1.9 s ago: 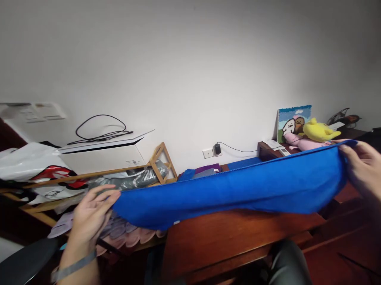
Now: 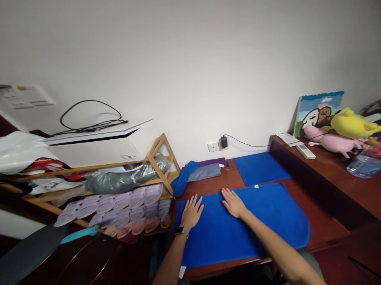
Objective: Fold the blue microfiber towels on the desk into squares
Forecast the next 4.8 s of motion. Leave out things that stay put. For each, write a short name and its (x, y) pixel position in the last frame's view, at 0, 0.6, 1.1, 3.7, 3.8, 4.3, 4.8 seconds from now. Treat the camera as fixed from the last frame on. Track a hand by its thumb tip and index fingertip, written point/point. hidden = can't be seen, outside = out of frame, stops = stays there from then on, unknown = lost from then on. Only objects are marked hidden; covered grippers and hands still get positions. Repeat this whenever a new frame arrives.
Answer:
left hand: (201, 205)/(201, 196) (193, 208)/(190, 198) (211, 204)/(211, 194) (192, 248)/(189, 232) (192, 247)/(189, 232) (213, 208)/(213, 198) (195, 206)/(193, 197)
right hand: (228, 200)/(226, 189) (280, 192)/(280, 184) (224, 202)/(220, 192) (305, 221)/(301, 215) (285, 218)/(280, 209) (223, 210)/(223, 199) (227, 200)/(227, 190)

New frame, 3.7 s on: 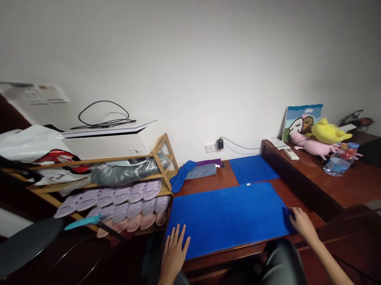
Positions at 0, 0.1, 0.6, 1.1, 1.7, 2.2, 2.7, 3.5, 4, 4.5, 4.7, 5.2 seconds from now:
blue microfiber towel: (229, 219) (229, 218) (230, 223) (231, 218) (231, 217) (233, 221) (230, 221) (237, 218) (224, 220) (225, 220) (227, 218) (209, 226)
left hand: (187, 238)/(184, 225) (186, 238)/(184, 224) (208, 203)/(208, 194) (190, 202)/(189, 194) (190, 201)/(189, 193) (184, 208)/(183, 199) (184, 207)/(184, 199) (187, 203)/(186, 197) unknown
right hand: (287, 213)/(285, 209) (270, 210)/(267, 204) (216, 204)/(217, 195) (220, 195)/(221, 188) (268, 190)/(268, 184) (216, 198)/(215, 189) (263, 194)/(263, 187) (274, 184)/(273, 184) (272, 184)/(271, 184) (272, 181)/(272, 184) (268, 177)/(267, 179) (203, 181)/(199, 180)

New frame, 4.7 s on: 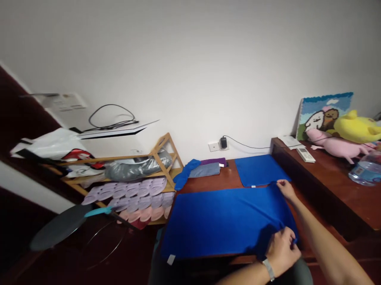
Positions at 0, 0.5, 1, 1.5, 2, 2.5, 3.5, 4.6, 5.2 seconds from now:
blue microfiber towel: (226, 221) (204, 228) (196, 233) (194, 230) (181, 224) (193, 207) (210, 206) (219, 183) (218, 177)
left hand: (296, 250)/(298, 238) (192, 243)/(193, 244) (161, 260)/(165, 257) (158, 259)/(162, 259) (146, 228)/(148, 223) (158, 189)/(159, 186) (168, 180)/(169, 174) (184, 151)/(183, 147) (180, 153)/(178, 149)
right hand: (275, 180)/(274, 182) (202, 181)/(199, 180) (179, 201)/(177, 199) (179, 196)/(173, 197) (205, 174)/(201, 174) (225, 171)/(224, 168) (252, 175)/(251, 167) (255, 145)/(256, 142) (262, 149)/(262, 145)

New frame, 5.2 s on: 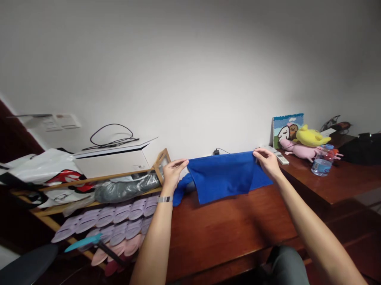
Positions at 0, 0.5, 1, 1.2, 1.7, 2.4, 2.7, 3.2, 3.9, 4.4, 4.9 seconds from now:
blue microfiber towel: (221, 177) (220, 184) (223, 210) (224, 218) (223, 221) (222, 220) (221, 219) (215, 223) (220, 226) stops
left hand: (190, 160)/(186, 158) (184, 171)/(181, 170) (186, 188)/(184, 188) (197, 194)/(196, 196) (198, 196)/(199, 198) (208, 197)/(206, 191) (207, 203)/(209, 195) (211, 236)/(209, 225) (212, 214)/(210, 206) (227, 204)/(227, 196) (203, 208)/(200, 200)
right hand: (252, 151)/(251, 150) (256, 160)/(256, 159) (252, 175)/(252, 175) (237, 183)/(237, 184) (233, 186)/(233, 187) (225, 193)/(226, 187) (229, 199)/(229, 192) (232, 222)/(229, 209) (229, 206)/(230, 197) (231, 202)/(233, 195) (232, 202)/(233, 194)

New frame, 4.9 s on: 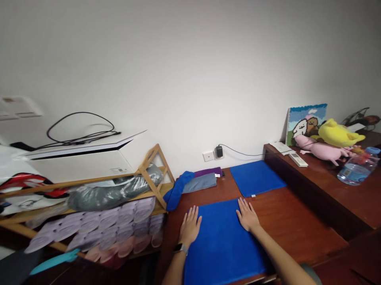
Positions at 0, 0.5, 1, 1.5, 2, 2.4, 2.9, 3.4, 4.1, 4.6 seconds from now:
left hand: (202, 216)/(200, 206) (199, 217)/(197, 207) (235, 211)/(229, 201) (200, 218)/(196, 209) (202, 217)/(198, 207) (239, 222)/(235, 209) (200, 230)/(195, 218) (216, 230)/(213, 216) (197, 242)/(191, 228) (202, 242)/(197, 227)
right hand: (237, 210)/(238, 200) (238, 209)/(238, 199) (239, 209)/(239, 199) (239, 210)/(240, 199) (239, 216)/(241, 205) (240, 217)/(240, 205) (240, 219)/(242, 207) (243, 229)/(243, 215) (244, 230)/(244, 216) (249, 245)/(249, 228)

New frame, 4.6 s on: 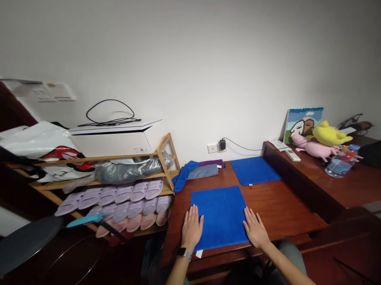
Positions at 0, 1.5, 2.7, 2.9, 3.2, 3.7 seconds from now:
left hand: (204, 215)/(199, 204) (200, 227)/(197, 213) (197, 225)/(193, 212) (196, 226)/(192, 213) (209, 211)/(207, 200) (210, 198)/(207, 190)
right hand: (243, 220)/(244, 208) (242, 228)/(244, 214) (236, 199)/(237, 190) (233, 193)/(235, 186) stops

